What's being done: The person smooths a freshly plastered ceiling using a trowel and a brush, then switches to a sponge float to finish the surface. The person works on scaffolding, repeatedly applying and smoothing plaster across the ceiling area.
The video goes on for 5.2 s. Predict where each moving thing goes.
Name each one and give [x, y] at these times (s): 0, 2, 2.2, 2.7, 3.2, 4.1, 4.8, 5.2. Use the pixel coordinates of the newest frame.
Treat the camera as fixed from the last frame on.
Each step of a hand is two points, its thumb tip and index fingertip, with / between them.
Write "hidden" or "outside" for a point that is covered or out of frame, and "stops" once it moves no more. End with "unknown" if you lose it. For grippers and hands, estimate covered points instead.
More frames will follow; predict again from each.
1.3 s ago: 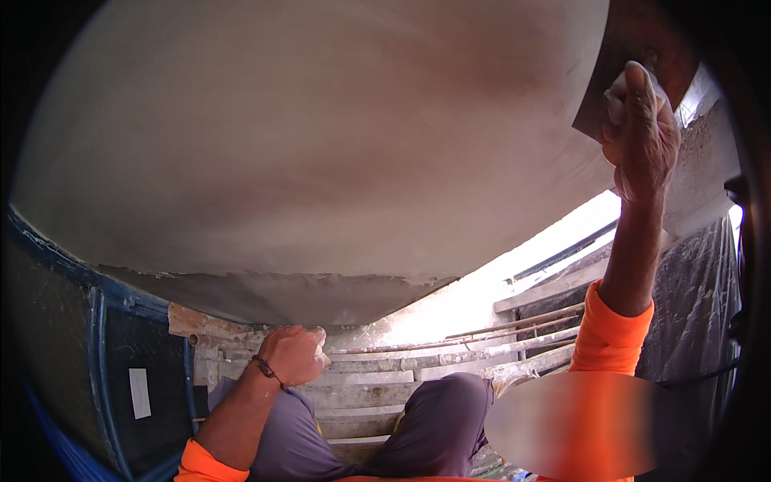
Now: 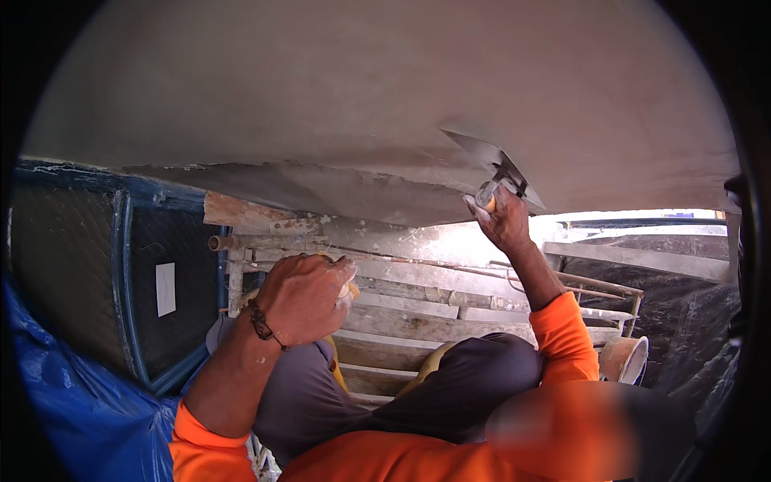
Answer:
steel finishing trowel with wooden handle: [496, 169] [668, 97] [703, 152] [475, 213] [483, 200] [680, 114] [471, 197] [468, 211]
wooden-handled paintbrush: [349, 289] [361, 286] [362, 282] [356, 287] [362, 287] [373, 276] [361, 285] [362, 281]
left hand: [339, 295]/[344, 268] [353, 287]/[356, 265] [350, 284]/[353, 261] [343, 291]/[335, 263] [345, 291]/[334, 261] [360, 279]/[354, 256] [349, 291]/[344, 260] [350, 286]/[342, 263]
right hand: [461, 206]/[479, 193] [619, 143]/[623, 149] [615, 185]/[623, 183] [470, 231]/[474, 218] [475, 219]/[478, 204] [649, 155]/[668, 157] [463, 225]/[471, 211] [467, 236]/[469, 222]

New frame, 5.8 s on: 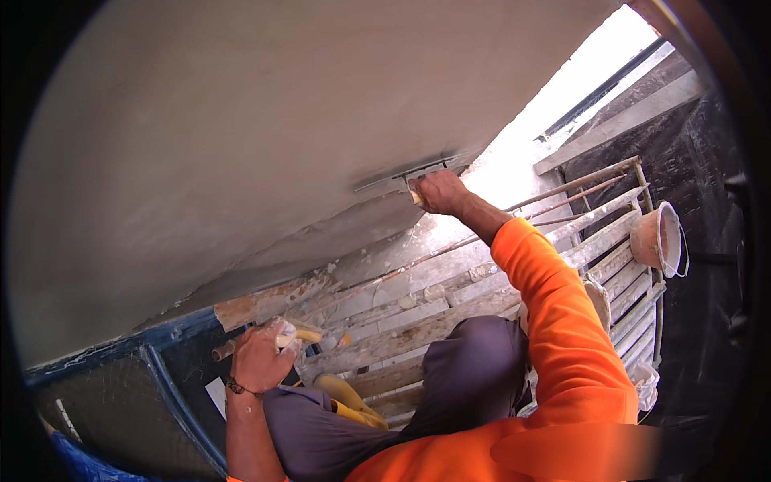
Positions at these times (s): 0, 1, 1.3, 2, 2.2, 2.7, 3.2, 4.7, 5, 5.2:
steel finishing trowel with wooden handle: [406, 176] hidden outside [226, 34] hidden [268, 4] [251, 51] [684, 416] hidden [681, 74]
wooden-handled paintbrush: [316, 336] [319, 331] [321, 331] [321, 341] [323, 339] [316, 348] hidden outside outside outside
left hand: [296, 347]/[284, 330] [309, 337]/[300, 321] [310, 336]/[302, 319] [314, 343]/[312, 327] [315, 339]/[312, 323] [312, 351]/[306, 332] [321, 346]/[315, 328] outside unknown
right hand: [419, 202]/[416, 188] outside unknown

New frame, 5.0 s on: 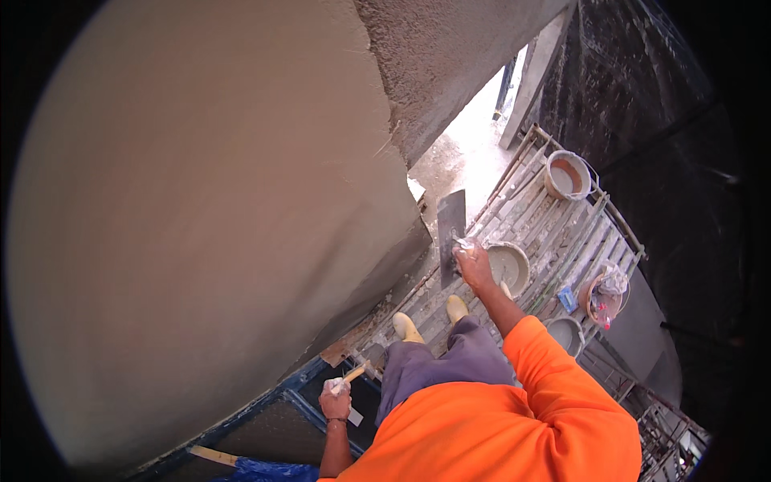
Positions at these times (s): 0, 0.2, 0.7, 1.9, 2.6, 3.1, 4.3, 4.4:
steel finishing trowel with wooden handle: [453, 237] [411, 226] [377, 208] [294, 155] [353, 214] [335, 196] [233, 227] [217, 232]
wooden-handled paintbrush: [355, 372] [344, 389] [330, 418] [325, 387] [324, 393] [321, 402] [315, 396] [316, 396]
left hand: [346, 383]/[342, 383] [335, 397]/[332, 397] [320, 422]/[317, 421] [313, 395]/[311, 395] [311, 400]/[308, 399] [309, 407]/[307, 406] [304, 397]/[301, 398] [303, 396]/[299, 396]
right hand: [455, 248]/[459, 247] [410, 226]/[410, 238] [384, 199]/[382, 211] [297, 176]/[324, 178] [355, 211]/[355, 225] [337, 199]/[343, 212] [253, 241]/[265, 249] [224, 262]/[240, 267]

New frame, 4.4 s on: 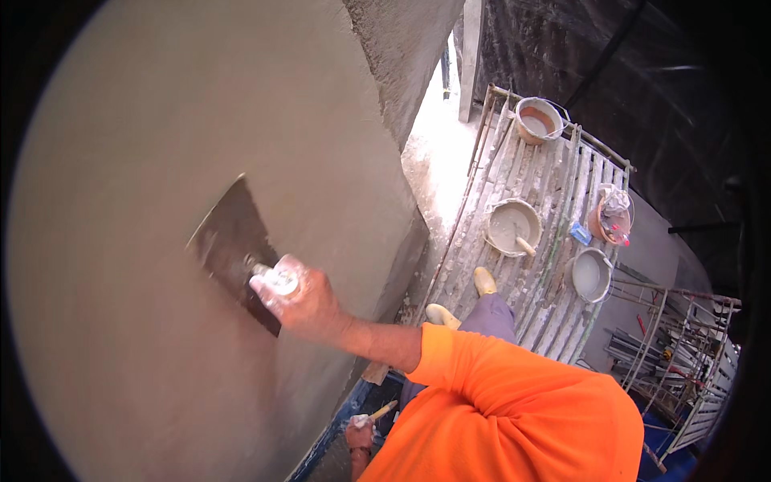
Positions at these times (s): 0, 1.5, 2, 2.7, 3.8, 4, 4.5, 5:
steel finishing trowel with wooden handle: [240, 253] hidden [237, 185] [356, 233] [513, 214] [557, 269] [551, 270] [569, 277]
wooden-handled paintbrush: [383, 412] hidden [390, 379] [413, 377] [411, 379] [416, 350] [560, 330] [597, 237]
left hand: [370, 417]/[366, 419] [373, 351]/[369, 356] [385, 381]/[379, 386] [405, 391]/[401, 392] [410, 389]/[406, 390] [413, 375]/[408, 367] [539, 369]/[548, 355] [582, 270]/[593, 256]
right hand: [257, 285]/[277, 286] [54, 148]/[88, 119] [264, 226]/[289, 208] [375, 272]/[390, 247] [525, 236]/[536, 227] [554, 250]/[552, 257] [567, 263]/[547, 264] [579, 264]/[561, 268]

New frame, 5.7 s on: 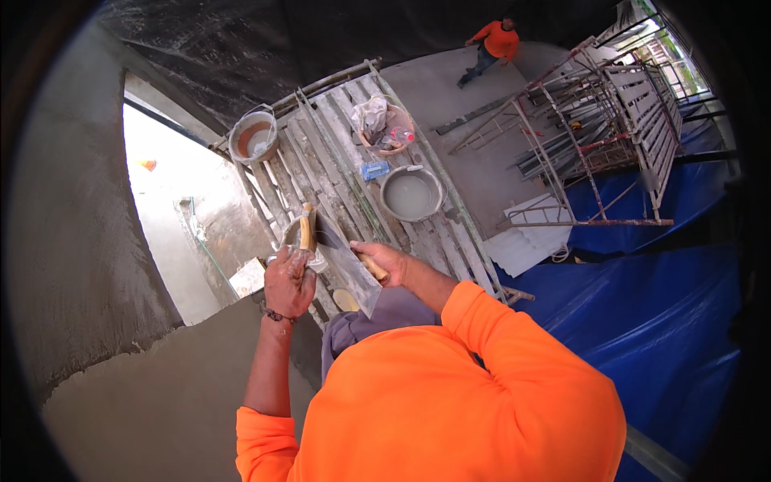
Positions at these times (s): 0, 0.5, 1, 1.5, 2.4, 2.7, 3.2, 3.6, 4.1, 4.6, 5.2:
steel finishing trowel with wooden handle: [349, 263] [402, 255] [427, 239] [432, 220] [419, 210] [425, 211] [424, 204] [429, 198] [402, 212] [362, 237] [360, 239]
wooden-handled paintbrush: [306, 233] [387, 291] [389, 211] [401, 199] [420, 205] [424, 204] [401, 204] [405, 210] [403, 204] [400, 198] [400, 198]
blue and white sponge float: [375, 170] [375, 170] [375, 170] [375, 170] [375, 170] [375, 170] [375, 170] [375, 170] [375, 170] [375, 170] [361, 177]
left hand: [309, 271]/[312, 255] [361, 343]/[374, 329] [386, 223]/[388, 217] [402, 206]/[403, 200] [408, 232]/[419, 222] [409, 230]/[418, 220] [401, 214]/[398, 209] [404, 232]/[397, 224] [370, 316]/[361, 306] [370, 325]/[360, 316] [369, 313]/[359, 305]
right hand: [351, 245]/[339, 262] [412, 247]/[391, 251] [435, 241]/[421, 238] [439, 222]/[427, 221] [426, 209]/[422, 215] [431, 208]/[427, 215] [424, 210]/[432, 210] [430, 208]/[436, 206] [407, 226]/[413, 222] [367, 246]/[374, 244] [364, 175]/[363, 171]

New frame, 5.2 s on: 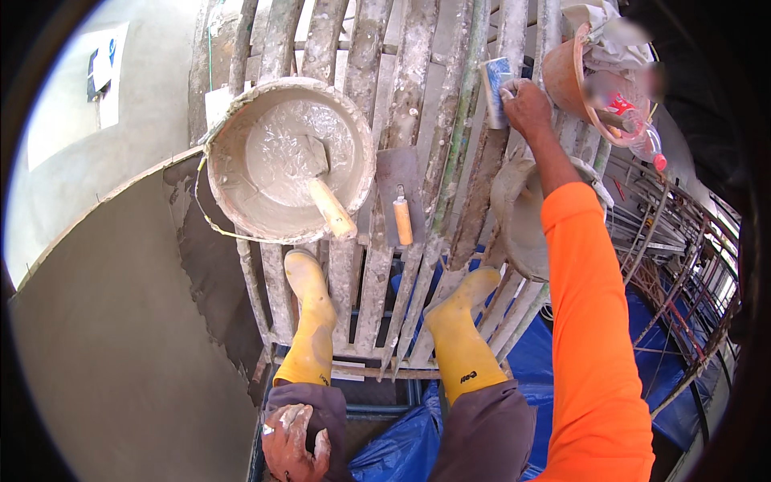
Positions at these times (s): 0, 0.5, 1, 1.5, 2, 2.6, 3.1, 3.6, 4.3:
blue and white sponge float: [496, 93] [523, 368] outside outside [431, 454] [415, 435] outside outside outside
narrow metal scraper: [611, 102] [611, 102] [611, 102] [611, 102] [611, 102] [607, 99] hidden hidden outside
left hand: [323, 436]/[311, 412] [319, 466]/[281, 444] outside outside [416, 475]/[405, 434] [418, 459]/[386, 409] outside outside outside
right hand: [506, 96]/[506, 88] [575, 330]/[540, 259] outside outside [613, 169]/[613, 161] [609, 135]/[613, 132] outside outside outside

